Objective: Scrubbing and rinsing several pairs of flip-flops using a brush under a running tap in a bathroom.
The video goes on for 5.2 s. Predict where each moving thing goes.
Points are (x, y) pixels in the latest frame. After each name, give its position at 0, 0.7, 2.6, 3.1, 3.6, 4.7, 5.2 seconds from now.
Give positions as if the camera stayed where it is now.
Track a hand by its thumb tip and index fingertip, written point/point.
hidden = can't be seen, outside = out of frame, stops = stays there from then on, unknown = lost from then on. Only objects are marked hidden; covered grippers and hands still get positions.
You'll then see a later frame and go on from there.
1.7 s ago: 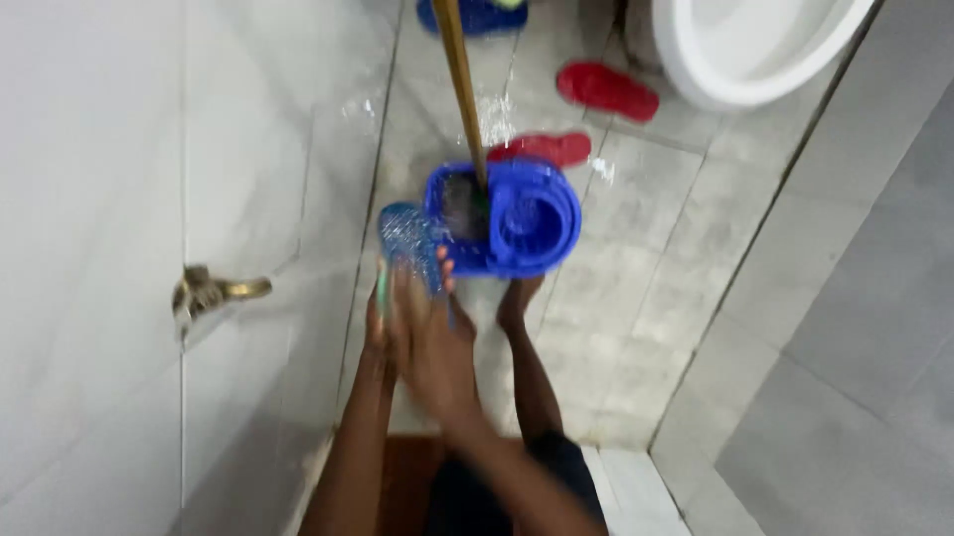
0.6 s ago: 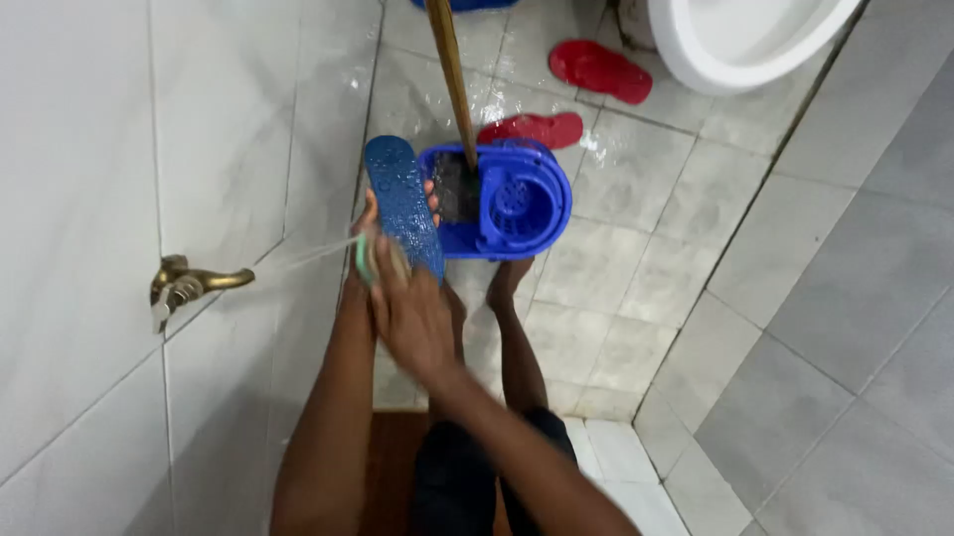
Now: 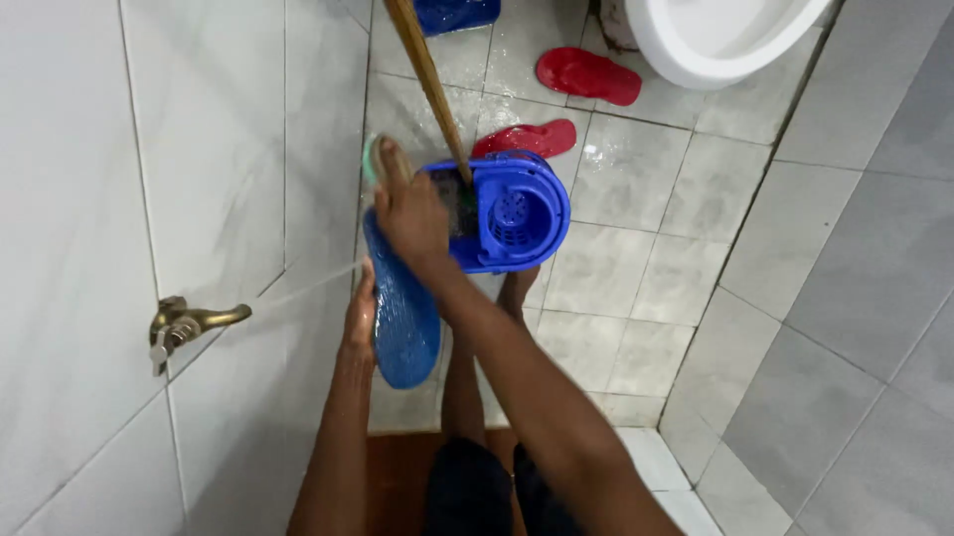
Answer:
green-bristled scrub brush: (386, 168) (364, 283) hidden hidden hidden (612, 134) (611, 258)
blue flip-flop: (402, 301) (337, 231) (697, 235) stops
red flip-flop: (587, 76) (587, 76) (587, 76) (587, 76) (587, 76) (669, 82) (595, 296)
right hand: (377, 192)/(393, 140) (361, 275)/(365, 263) unknown

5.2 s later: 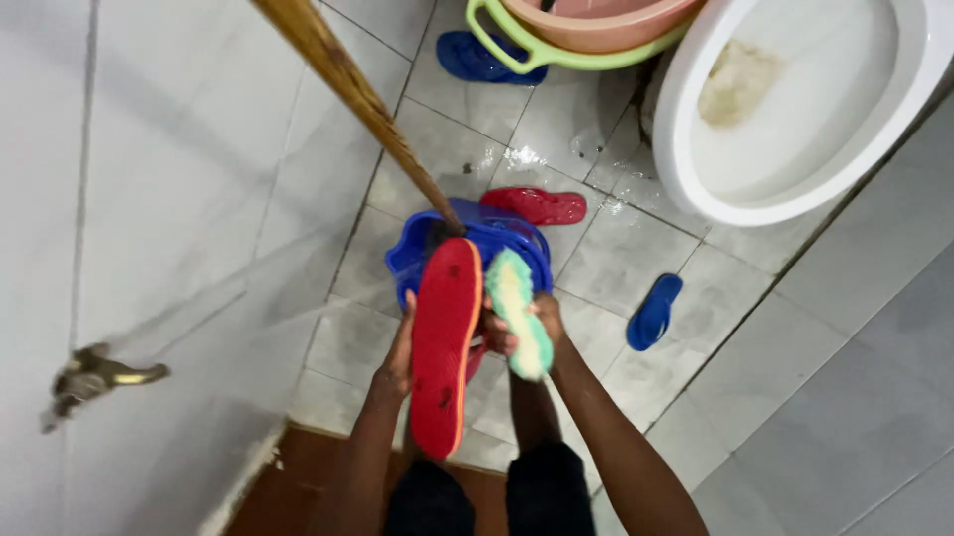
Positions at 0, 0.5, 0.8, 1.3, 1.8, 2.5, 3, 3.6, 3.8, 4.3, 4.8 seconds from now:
green-bristled scrub brush: (519, 313) (387, 286) (370, 327) (256, 294) (266, 295) (414, 312) (386, 270) (381, 314) (315, 359) (329, 243) (346, 227)
red flip-flop: (446, 345) (341, 304) (310, 347) (309, 284) (323, 304) (305, 303) (313, 350) (329, 324) (331, 316) (325, 361) (326, 358)
left hand: (406, 297)/(462, 300) (321, 275)/(355, 267) (289, 250)/(338, 254) (251, 227)/(320, 228) (272, 254)/(318, 237) (219, 257)/(268, 235) (249, 292)/(286, 293) (300, 237)/(374, 248) (305, 243)/(377, 248) (299, 253)/(353, 251) (294, 267)/(346, 247)
right hand: (535, 307)/(491, 305) (362, 290)/(373, 260) (339, 339)/(361, 290) (250, 324)/(300, 277) (263, 311)/(293, 268) (397, 301)/(411, 309) (376, 263)/(377, 262) (370, 307)/(407, 279) (302, 382)/(318, 328) (315, 262)/(346, 221) (330, 241)/(356, 210)

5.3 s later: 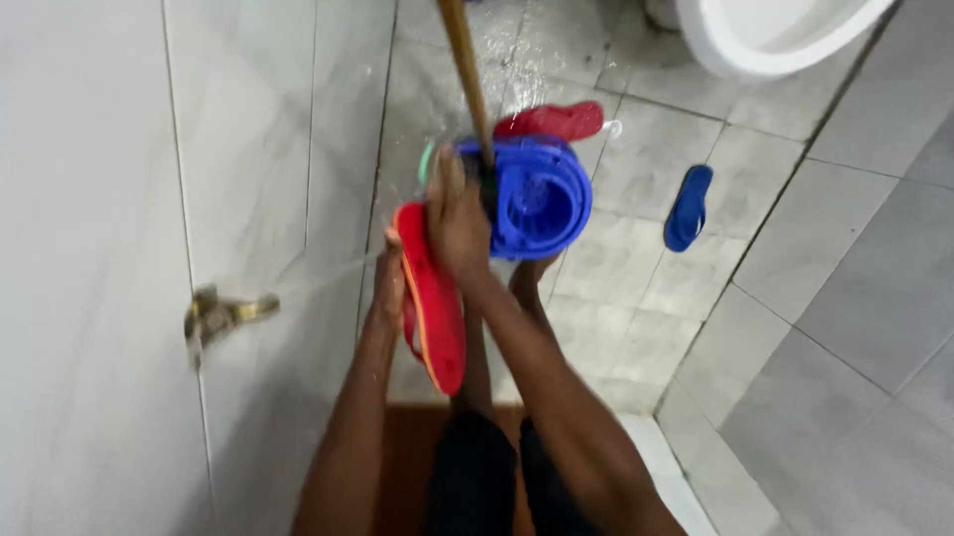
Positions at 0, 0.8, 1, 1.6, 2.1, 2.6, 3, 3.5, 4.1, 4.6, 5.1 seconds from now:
green-bristled scrub brush: (441, 177) (425, 279) (434, 195) (436, 276) (470, 221) (447, 310) (443, 186) (456, 228) (422, 213) (475, 249) (493, 234)
red flip-flop: (432, 299) (428, 322) (443, 318) (435, 314) (421, 284) (404, 226) (439, 319) (436, 281) (460, 340) (449, 325) (455, 311)
left hand: (386, 235)/(422, 234) (398, 225)/(441, 218) (419, 232)/(437, 225) (435, 241)/(449, 234) (437, 232)/(444, 219) (411, 246)/(433, 241) (436, 288)/(449, 312) (393, 251)/(409, 230) (427, 249)/(446, 235) (433, 267)/(452, 257) (413, 257)/(424, 250)
right hand: (431, 218)/(442, 183) (417, 298)/(427, 247) (421, 217)/(439, 167) (428, 302)/(438, 249) (438, 243)/(463, 175) (434, 338)/(487, 269) (436, 183)/(467, 144) (440, 251)/(436, 187) (416, 234)/(443, 184) (443, 261)/(469, 200) (452, 239)/(486, 184)

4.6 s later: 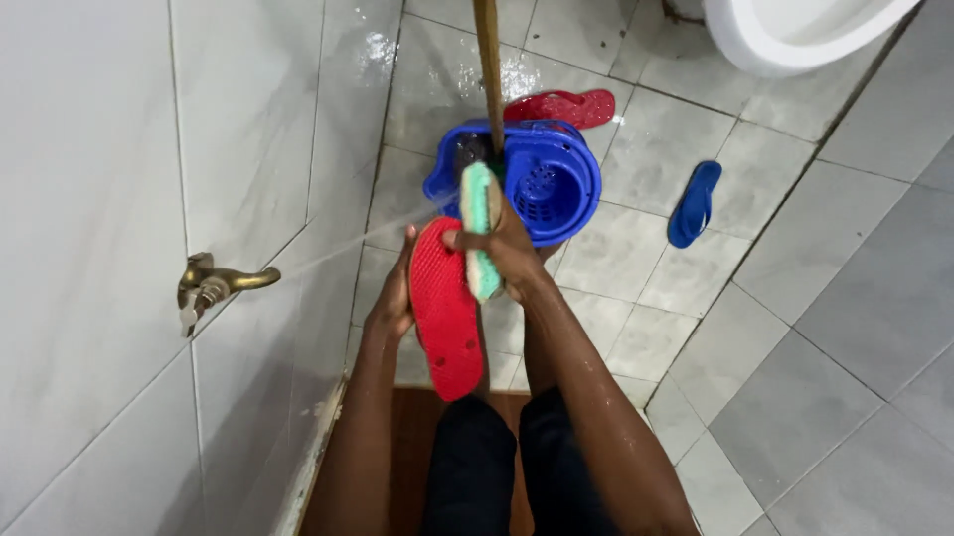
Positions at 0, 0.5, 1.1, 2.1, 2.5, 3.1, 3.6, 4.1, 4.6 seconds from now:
green-bristled scrub brush: (480, 231) (501, 215) (486, 209) (389, 172) (414, 146) (430, 280) (519, 316) (693, 284) (601, 92)
red flip-flop: (447, 308) (464, 299) (456, 291) (403, 289) (411, 285) (424, 283) (524, 299) (695, 220) (695, 229)
red flip-flop: (560, 109) (560, 109) (560, 109) (560, 109) (560, 109) (560, 109) (560, 109) (560, 109) (628, 88)
left hand: (434, 246)/(453, 236) (413, 235)/(425, 229) (423, 235)/(450, 218) (339, 219)/(388, 197) (318, 225)/(359, 195) (331, 258)/(345, 228) (430, 363)/(429, 342) (540, 320)/(541, 314) (520, 296)/(522, 292)
right hand: (446, 242)/(476, 178) (457, 219)/(496, 162) (450, 197)/(486, 162) (380, 200)/(409, 139) (393, 165)/(461, 116) (434, 252)/(412, 255) (522, 302)/(501, 290) (681, 279)/(691, 279) (591, 88)/(582, 88)

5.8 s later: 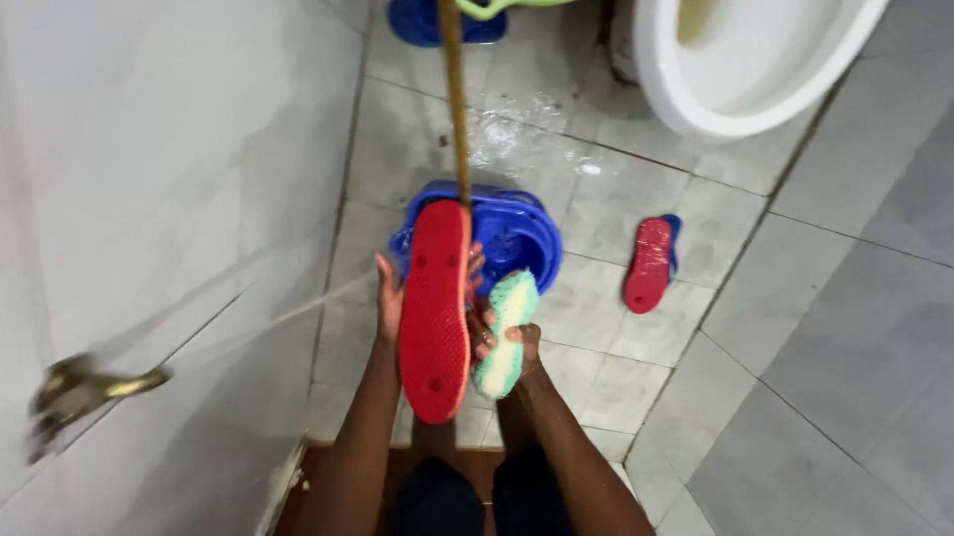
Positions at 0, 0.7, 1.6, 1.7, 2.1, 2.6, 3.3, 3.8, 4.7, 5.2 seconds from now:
green-bristled scrub brush: (507, 333) (373, 332) (328, 226) (343, 224) (378, 196) (433, 251) (358, 292) (318, 298) (365, 300) (334, 231)
red flip-flop: (437, 310) (369, 329) (358, 342) (354, 336) (374, 318) (359, 301) (352, 309) (372, 333) (371, 339) (364, 367)
left hand: (377, 253)/(459, 243) (322, 258)/(383, 243) (286, 270)/(337, 239) (288, 267)/(344, 243) (278, 283)/(323, 253) (258, 315)/(290, 317) (331, 252)/(369, 238) (314, 274)/(365, 259) (302, 290)/(333, 261) (351, 273)/(362, 274)
right hand: (520, 332)/(499, 317) (362, 352)/(394, 294) (309, 247)/(336, 197) (327, 249)/(353, 223) (364, 217)/(404, 177) (411, 249)/(413, 242) (335, 312)/(402, 262) (314, 312)/(350, 263) (356, 314)/(403, 261) (323, 250)/(340, 204)

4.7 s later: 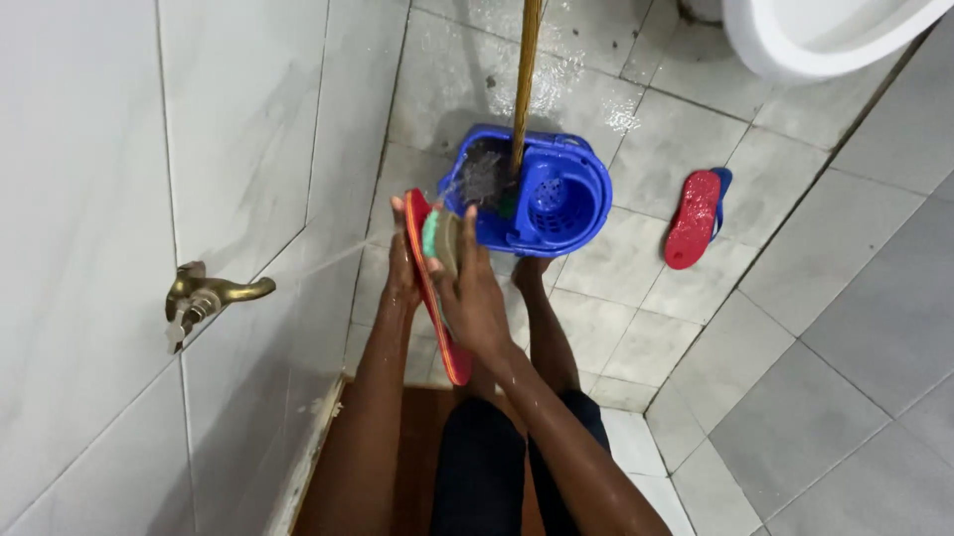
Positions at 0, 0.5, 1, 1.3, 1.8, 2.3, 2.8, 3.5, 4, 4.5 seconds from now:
green-bristled scrub brush: (441, 247) (404, 176) (449, 217) (482, 209) (403, 302) (396, 239) (443, 212) (408, 178) (504, 235) (635, 317)
red flip-flop: (432, 289) (416, 318) (422, 303) (412, 205) (398, 238) (395, 274) (409, 239) (399, 278) (428, 287) (598, 257)
left hand: (376, 237)/(397, 210) (408, 223)/(414, 225) (422, 226)/(427, 229) (422, 187)/(421, 168) (404, 243)/(411, 228) (382, 229)/(398, 257) (387, 230)/(387, 225) (397, 268)/(425, 242) (398, 267)/(435, 246) (569, 253)/(560, 232)
right hand: (434, 262)/(477, 208) (394, 196)/(409, 148) (413, 194)/(425, 152) (449, 231)/(477, 166) (394, 310)/(442, 247) (382, 233)/(425, 175) (416, 244)/(415, 162) (386, 199)/(429, 146) (472, 211)/(495, 195) (613, 307)/(628, 277)

